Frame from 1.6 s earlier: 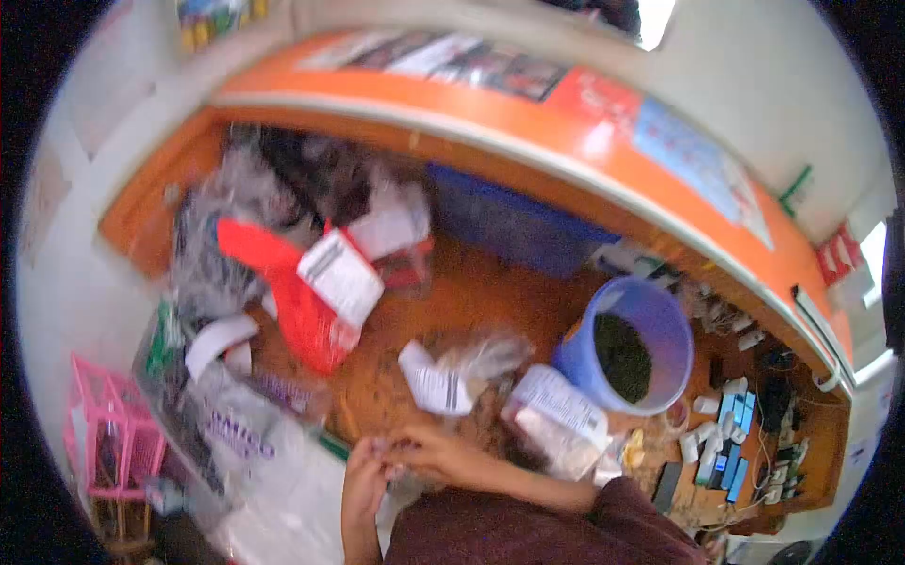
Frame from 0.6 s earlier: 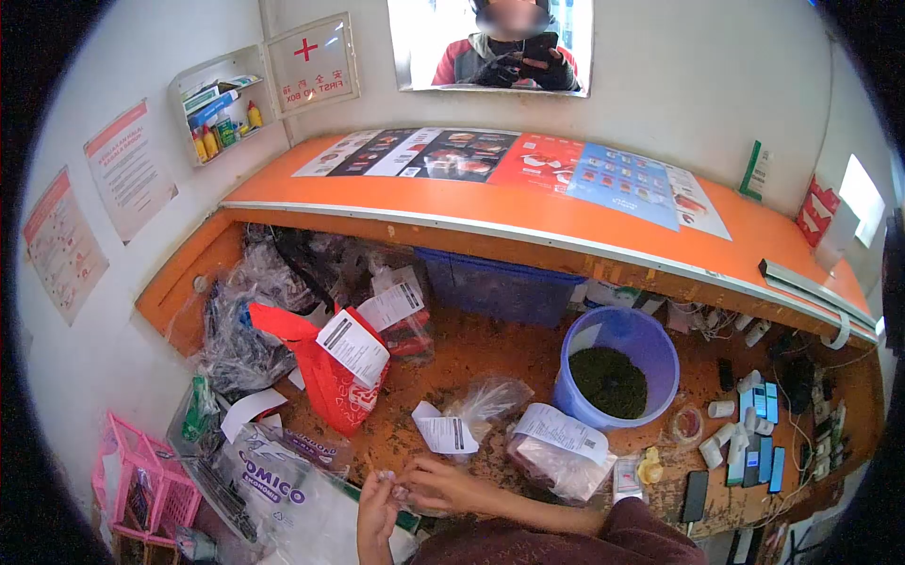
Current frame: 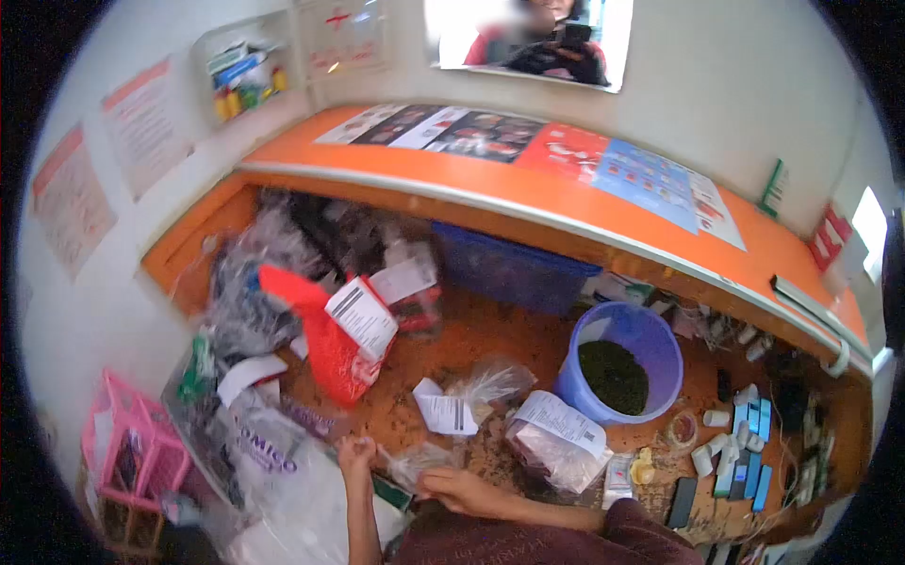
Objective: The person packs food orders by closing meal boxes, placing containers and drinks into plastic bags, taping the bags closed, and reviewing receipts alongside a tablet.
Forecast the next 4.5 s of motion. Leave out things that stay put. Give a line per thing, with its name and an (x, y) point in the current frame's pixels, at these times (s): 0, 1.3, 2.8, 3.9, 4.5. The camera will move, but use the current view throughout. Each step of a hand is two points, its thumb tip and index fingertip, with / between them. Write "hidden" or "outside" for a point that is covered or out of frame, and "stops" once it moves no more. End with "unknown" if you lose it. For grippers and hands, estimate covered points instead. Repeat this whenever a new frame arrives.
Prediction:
bagged yellow drink cups: (421, 466) (423, 508) hidden hidden hidden
left hand: (372, 445)/(371, 443) (375, 478)/(339, 464) unknown
right hand: (435, 500)/(424, 494) (432, 476)/(437, 480) unknown

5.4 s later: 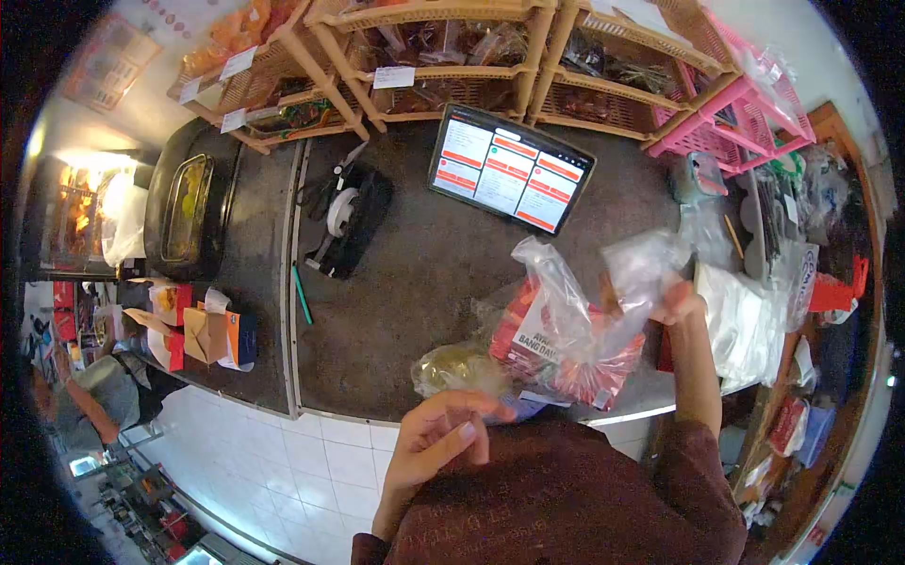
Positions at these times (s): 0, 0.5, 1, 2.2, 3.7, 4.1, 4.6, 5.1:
bagged yellow drink cups: (457, 373) (441, 395) (459, 401) hidden (476, 398) (484, 414) (480, 429) (474, 445)
clear bag of red meal boxes: (566, 340) (575, 361) (584, 377) (581, 354) (566, 395) (574, 410) (612, 435) (575, 446)
left hand: (466, 429)/(487, 405) (554, 395)/(530, 339) (534, 401)/(535, 369) (476, 363)/(489, 332) (514, 399)/(486, 364) (503, 414)/(478, 385) (480, 464)/(456, 433) (459, 433)/(427, 421)
right hand: (675, 301)/(616, 270) (567, 343)/(564, 310) (601, 385)/(579, 320) (632, 244)/(630, 241) (593, 397)/(594, 388) (594, 416)/(597, 405) (493, 492)/(486, 506) (483, 423)/(482, 408)

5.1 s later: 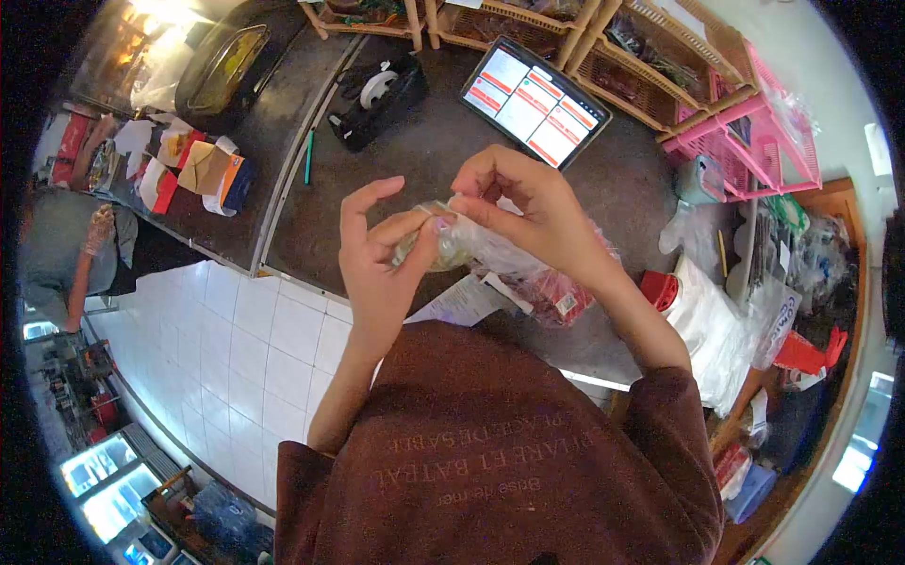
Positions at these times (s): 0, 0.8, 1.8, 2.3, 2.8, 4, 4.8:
bagged yellow drink cups: (441, 246) (422, 230) (407, 229) (417, 199) (417, 192) (434, 240) (489, 363)
clear bag of red meal boxes: (544, 275) (524, 279) (541, 262) (542, 219) (544, 218) (530, 268) (591, 394)
left hand: (430, 230)/(407, 192) (467, 243)/(421, 217) (488, 223)/(486, 210) (483, 231)/(482, 219) (499, 278)/(477, 177) (524, 175)/(526, 177) (644, 346)/(659, 300)
right hand: (460, 209)/(465, 192) (469, 224)/(463, 217) (501, 186)/(508, 181) (519, 112)/(500, 82) (555, 97)/(559, 73) (545, 440)/(543, 433) (508, 506)/(507, 506)

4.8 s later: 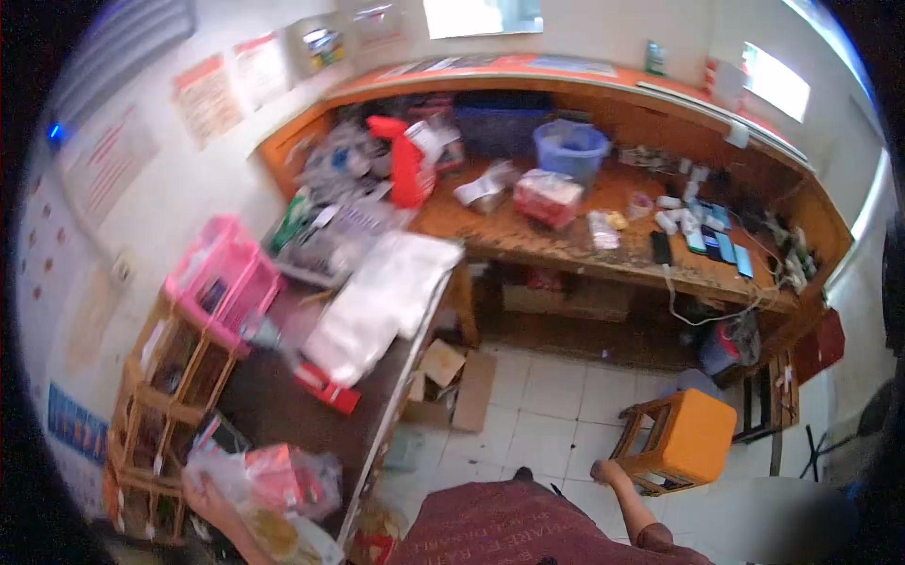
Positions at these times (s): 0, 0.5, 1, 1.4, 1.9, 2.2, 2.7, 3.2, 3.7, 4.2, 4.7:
bagged yellow drink cups: (276, 534) (367, 322) (472, 32) (495, 38) (487, 42) (487, 45) (491, 45) (492, 53) (493, 61) stops
clear bag of red meal boxes: (287, 480) (467, 255) (519, 34) (526, 28) (523, 35) (522, 37) (525, 35) (523, 41) hidden hidden hidden
clear plastic carrier bag: hidden hidden hidden hidden hidden hidden hidden hidden hidden (356, 341) (283, 324)
left hand: (198, 471)/(181, 464) (325, 200)/(303, 198) outside outside outside (505, 1)/outside (505, 11)/(493, 1) (513, 37)/(504, 33) (482, 376)/(476, 377) (483, 523)/(479, 525) (310, 511)/(309, 505)
right hand: (588, 475)/(594, 473) (508, 305)/(514, 244) (513, 56)/(530, 31) (518, 34)/(530, 16) (519, 40)/(532, 24) (519, 40)/(531, 25) (518, 41)/(531, 26) (504, 53)/(509, 54) (454, 191)/(453, 192) (365, 347)/(360, 349) (253, 286)/(259, 282)

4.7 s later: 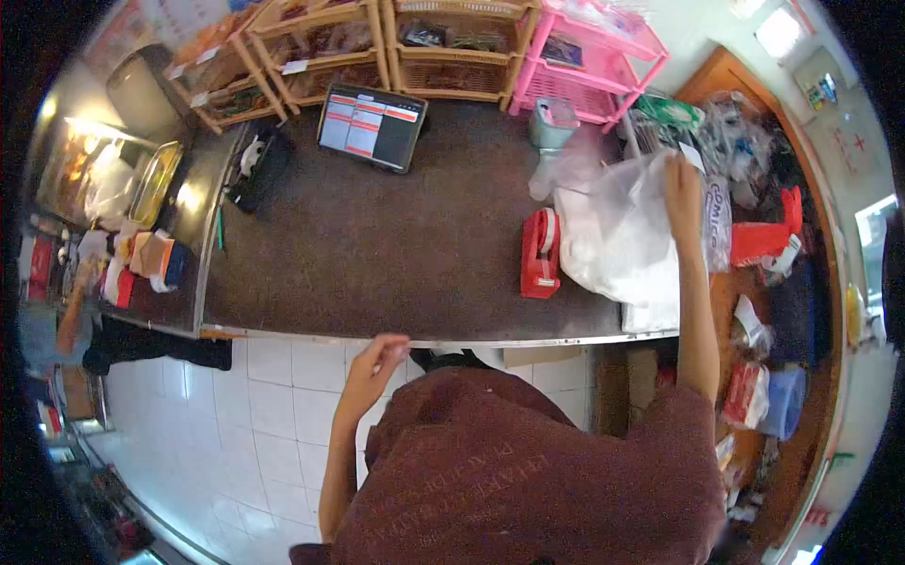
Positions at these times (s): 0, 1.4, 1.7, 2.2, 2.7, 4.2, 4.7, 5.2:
clear plastic carrier bag: (632, 212) (324, 252) (296, 249) (235, 244) (258, 242) (243, 258) (160, 256) (190, 239)
orange and navy meal box: (171, 264) (171, 264) (171, 264) (171, 264) hidden (189, 267) (281, 279) (329, 287)
left hand: (400, 351)/(405, 340) (284, 266)/(291, 268) (278, 272)/(272, 279) (188, 267)/(173, 248) (243, 280)/(238, 270) (212, 292)/(220, 291) (133, 227)/(147, 207) (145, 207)/(161, 180)
right hand: (670, 159)/(670, 161) (288, 274)/(302, 273) (300, 250)/(293, 255) (306, 222)/(316, 216) (127, 276)/(117, 238) (155, 290)/(136, 243) (182, 289)/(187, 228) (217, 275)/(226, 244)

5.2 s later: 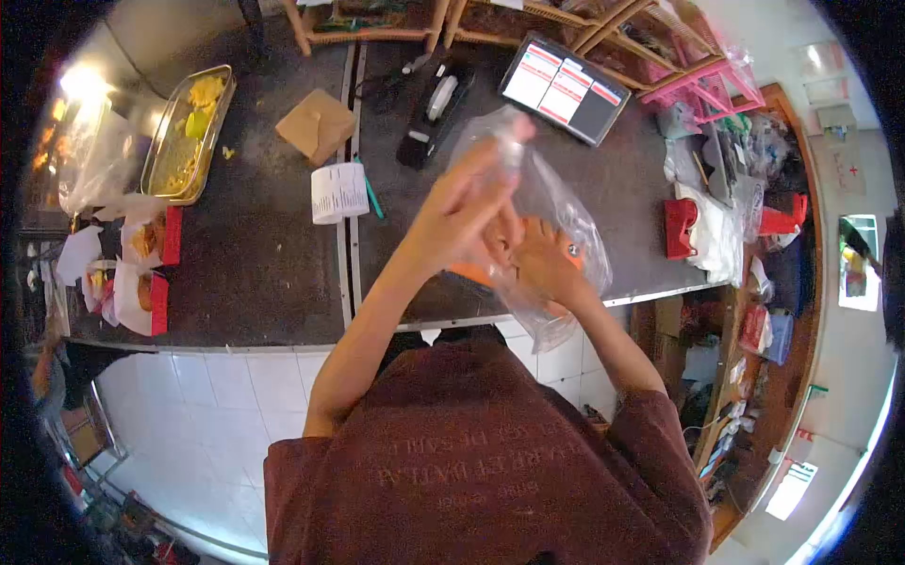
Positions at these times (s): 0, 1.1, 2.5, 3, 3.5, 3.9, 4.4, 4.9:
clear plastic carrier bag: (534, 233) (498, 264) (703, 207) (681, 209) (702, 203) (634, 208) (556, 91) (260, 109)
orange and navy meal box: (520, 254) (532, 238) (532, 238) (532, 238) (532, 238) (532, 238) (482, 161) (288, 127)
brown paper food box: (317, 126) (320, 135) (576, 215) (576, 215) (576, 215) (561, 194) (510, 132) (254, 113)
clear disposable plastic glove: hidden hidden (708, 166) (741, 148) (661, 208) (669, 211) (620, 51) hidden
left hand: (519, 181)/(526, 129) (447, 281)/(470, 274) (722, 196)/(695, 165) (694, 198)/(659, 175) (708, 188)/(684, 165) (642, 162)/(637, 135) unknown
right hand: (493, 269)/(492, 224) (321, 161)/(297, 74) (699, 163)/(698, 162) (728, 154)/(725, 150) (665, 221)/(652, 207) (686, 241)/(685, 226) unknown

